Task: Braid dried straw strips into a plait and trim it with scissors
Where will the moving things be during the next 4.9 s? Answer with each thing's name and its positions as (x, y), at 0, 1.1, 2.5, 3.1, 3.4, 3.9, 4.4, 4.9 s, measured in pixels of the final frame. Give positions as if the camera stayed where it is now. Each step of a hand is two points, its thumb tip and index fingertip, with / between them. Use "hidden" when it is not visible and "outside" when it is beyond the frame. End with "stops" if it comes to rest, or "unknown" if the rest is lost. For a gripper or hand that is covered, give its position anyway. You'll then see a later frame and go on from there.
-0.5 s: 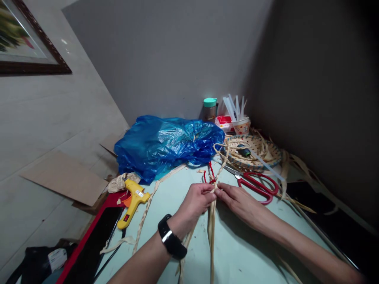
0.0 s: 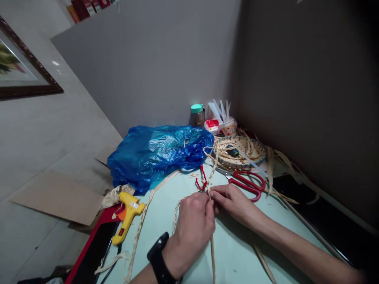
braided straw plait: (209, 192) (207, 191) (209, 189) (209, 193) (209, 193) (210, 191) (209, 194) (208, 200)
left hand: (211, 202)/(216, 210) (213, 193)/(211, 203) (213, 198)/(212, 201) (207, 200)/(210, 213) (214, 213)/(218, 212) (212, 195)/(211, 205) (213, 201)/(212, 209) (213, 205)/(213, 214)
right hand: (208, 193)/(214, 208) (205, 198)/(200, 202) (211, 191)/(216, 198) (208, 196)/(220, 210) (208, 198)/(216, 212) (211, 198)/(216, 210) (211, 201)/(208, 207) (220, 223)/(214, 220)

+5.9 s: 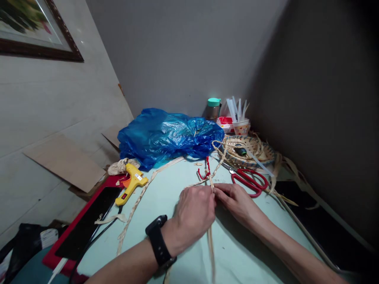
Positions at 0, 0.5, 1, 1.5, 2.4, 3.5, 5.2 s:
left hand: (211, 194)/(215, 203) (221, 199)/(220, 207) (215, 190)/(215, 196) (216, 190)/(214, 203) (213, 197)/(214, 210) (219, 191)/(218, 189) (215, 202)/(218, 210)
right hand: (212, 189)/(216, 203) (212, 190)/(214, 200) (215, 195)/(215, 204) (219, 206)/(214, 210) (214, 192)/(222, 206) (213, 191)/(209, 204) (215, 193)/(221, 210)

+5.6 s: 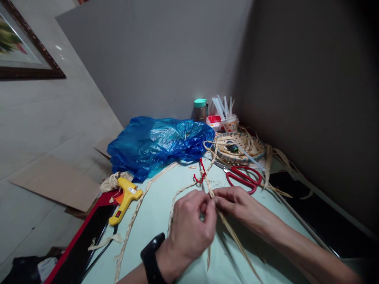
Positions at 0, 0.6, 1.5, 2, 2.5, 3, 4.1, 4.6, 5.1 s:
braided straw plait: (211, 193) (210, 197) (210, 197) (212, 200) (217, 197) (211, 204) (208, 208) stops
left hand: (213, 202)/(213, 210) (214, 204)/(214, 215) (220, 208)/(218, 209) (209, 207)/(212, 215) (222, 235)/(226, 243) (217, 209)/(214, 209) (212, 219)/(213, 217) (215, 222)/(212, 215) (216, 235)/(221, 233)

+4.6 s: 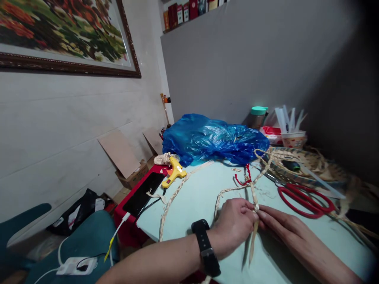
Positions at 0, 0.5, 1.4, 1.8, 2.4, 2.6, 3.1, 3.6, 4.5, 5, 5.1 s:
braided straw plait: (256, 205) (259, 200) (259, 210) (259, 210) (260, 208) (259, 205) (264, 206) (260, 202) stops
loose dried straw strips: (349, 197) (349, 197) (349, 197) (349, 197) (349, 197) (349, 197) (349, 197) (349, 197) (373, 179) (298, 230) (285, 237)
left hand: (262, 219)/(259, 213) (267, 226)/(271, 229) (267, 217)/(261, 217) (265, 219)/(262, 227) (266, 219)/(259, 224) (268, 214)/(261, 223) (274, 217)/(272, 228) (278, 215)/(265, 221) (280, 215)/(268, 222) (279, 212)/(270, 217) (279, 211)/(270, 217)

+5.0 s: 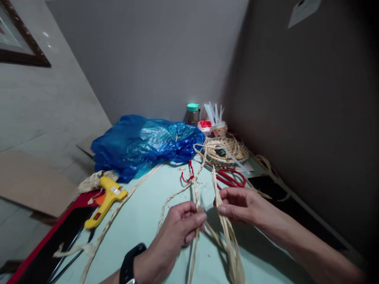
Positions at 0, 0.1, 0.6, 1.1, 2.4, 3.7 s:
loose dried straw strips: (225, 221) (218, 231) (217, 236) (217, 232) (214, 235) (290, 194)
left hand: (209, 212)/(205, 218) (209, 212)/(205, 218) (209, 219)/(205, 222) stops
right hand: (216, 209)/(222, 210) (206, 217)/(215, 215) (204, 220)/(205, 210) (206, 219)/(207, 209) (204, 221)/(207, 210) (276, 195)/(264, 200)

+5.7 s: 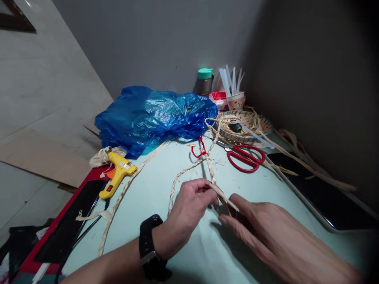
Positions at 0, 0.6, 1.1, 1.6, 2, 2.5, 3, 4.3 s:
braided straw plait: (212, 178) (215, 179) (214, 180) (214, 181) (213, 181) (213, 182) (215, 185) (221, 188)
left hand: (218, 193)/(221, 199) (225, 188)/(223, 201) (223, 188)/(218, 202) (224, 189)/(225, 205) (222, 193)/(227, 196) (224, 196)/(223, 195) (209, 195)/(214, 195) (228, 200)/(234, 206)

